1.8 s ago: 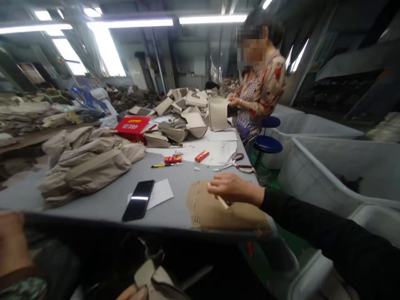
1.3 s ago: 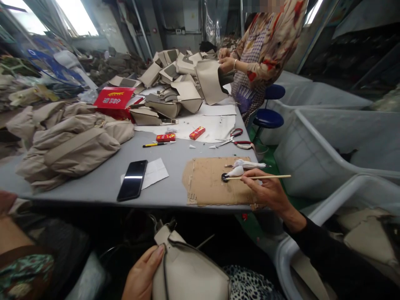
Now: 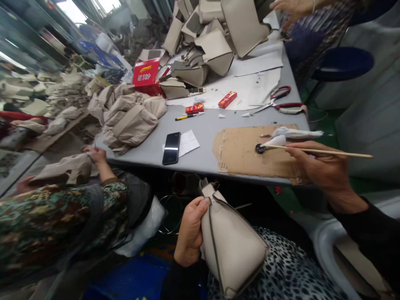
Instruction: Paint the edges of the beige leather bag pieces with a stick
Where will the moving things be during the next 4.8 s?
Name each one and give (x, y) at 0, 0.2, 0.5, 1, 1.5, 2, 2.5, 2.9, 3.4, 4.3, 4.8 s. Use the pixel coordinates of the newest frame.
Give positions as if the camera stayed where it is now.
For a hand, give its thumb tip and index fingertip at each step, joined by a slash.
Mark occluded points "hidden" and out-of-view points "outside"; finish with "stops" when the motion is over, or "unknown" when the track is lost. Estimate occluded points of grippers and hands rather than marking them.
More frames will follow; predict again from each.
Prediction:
beige leather handbag: (230, 242) (231, 241) (232, 242) (232, 244) (233, 245) (230, 244) (230, 246) (226, 243) (223, 235) (224, 258) (227, 261)
thin wooden stick: (316, 151) (325, 152) (290, 183) (260, 204) (258, 203) (257, 219) (260, 242) (283, 219) (261, 170) (246, 157) (246, 157)
left hand: (212, 199)/(211, 203) (212, 199)/(211, 203) (212, 199)/(211, 201) (212, 198)/(212, 201) (211, 199)/(212, 201) (210, 199)/(209, 202) (211, 199)/(209, 203) (208, 199)/(207, 204) (207, 200)/(206, 206) (201, 211)/(201, 217) (204, 213)/(204, 221)
right hand: (289, 148)/(288, 145) (293, 147)/(293, 144) (265, 181)/(264, 179) (242, 205)/(240, 203) (239, 205)/(237, 202) (240, 219)/(231, 214) (248, 234)/(230, 230) (261, 206)/(252, 201) (260, 168)/(249, 163) (217, 203)/(209, 196) (208, 212)/(209, 209)

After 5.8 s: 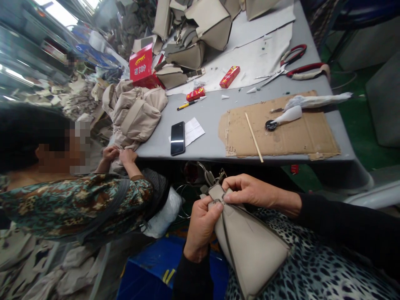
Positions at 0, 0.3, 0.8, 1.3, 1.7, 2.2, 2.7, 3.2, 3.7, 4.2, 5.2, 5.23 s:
beige leather handbag: (249, 240) (248, 240) (248, 240) (247, 240) (247, 241) (247, 241) (246, 241) (246, 240) (245, 240) (238, 242) stops
left hand: (223, 202)/(227, 202) (222, 202)/(225, 204) (222, 202)/(224, 203) (222, 202)/(224, 204) (221, 200)/(224, 200) (221, 201)/(224, 200) (220, 201)/(224, 199) (221, 200)/(224, 200) (218, 201)/(221, 204) (209, 206)/(213, 205) (207, 204)/(211, 202) (206, 204)/(210, 202)
right hand: (223, 201)/(228, 198) (222, 201)/(228, 198) (220, 202)/(226, 198) (221, 202)/(225, 198) (222, 201)/(225, 198) (222, 201)/(226, 199) (222, 200)/(225, 199) (222, 201)/(226, 199) (219, 200)/(223, 198) (213, 203)/(216, 203) (219, 200)/(209, 191) (219, 201)/(209, 192)

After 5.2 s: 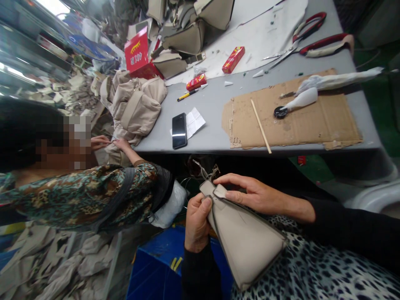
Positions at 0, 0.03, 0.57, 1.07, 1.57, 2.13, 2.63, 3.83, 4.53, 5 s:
beige leather handbag: (242, 236) (242, 236) (243, 236) (243, 236) (242, 236) (243, 236) (229, 220) (222, 225) stops
left hand: (211, 198)/(215, 195) (210, 198)/(214, 195) (209, 197)/(214, 196) (211, 196)/(215, 195) (211, 197)/(213, 195) (211, 197)/(213, 195) (197, 192)/(199, 193) (186, 205)/(192, 203) stops
right hand: (224, 194)/(213, 185) (224, 195)/(213, 185) (222, 197)/(212, 187) (222, 197)/(213, 187) (221, 197)/(212, 186) (222, 196)/(213, 187) (231, 188)/(218, 177) (231, 211)/(219, 202) (232, 214)/(219, 204) (231, 209)/(220, 203)

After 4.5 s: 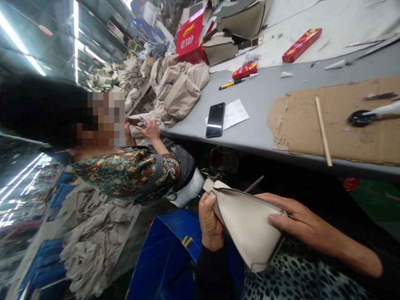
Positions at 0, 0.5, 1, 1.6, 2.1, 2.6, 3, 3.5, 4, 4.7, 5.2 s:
beige leather handbag: (248, 223) (247, 223) (249, 222) (248, 225) (248, 226) (253, 241) (267, 242) (274, 243) (278, 245) (265, 225) (264, 218)
right hand: (266, 216)/(248, 201) (266, 210)/(249, 200) (270, 205)/(251, 196) unknown

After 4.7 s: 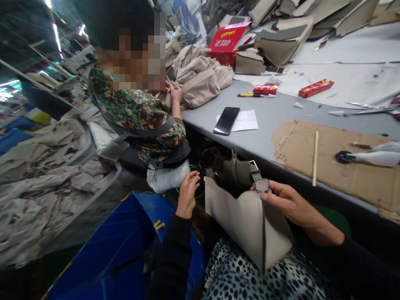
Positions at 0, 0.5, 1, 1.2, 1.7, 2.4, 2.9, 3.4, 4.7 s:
left hand: (199, 176)/(198, 172) (209, 181)/(208, 178) stops
right hand: (258, 194)/(252, 192) (257, 195)/(254, 196) (258, 195)/(259, 198) (257, 196)/(257, 197) (255, 197)/(259, 200) (258, 200)/(257, 197) (256, 208)/(254, 196) (258, 198)/(253, 196) (258, 198)/(261, 201)

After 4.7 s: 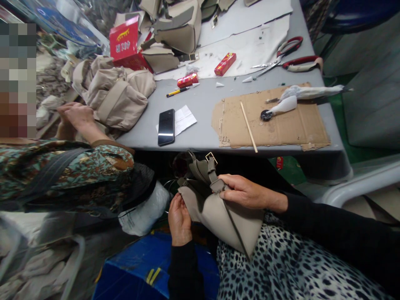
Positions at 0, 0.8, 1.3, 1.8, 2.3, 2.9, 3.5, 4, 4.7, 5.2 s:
beige leather handbag: (223, 214) (224, 215) (223, 214) (222, 214) (222, 215) (222, 215) (207, 214) (173, 218) (183, 245) (199, 235)
right hand: (221, 194)/(224, 195) (222, 196)/(224, 196) (220, 194)/(222, 195) (219, 194)/(221, 194) (218, 193)/(223, 194) (218, 199)/(220, 193) (219, 199)/(214, 188) (215, 194)/(209, 170) (182, 232)/(176, 217) (194, 193)/(192, 196)

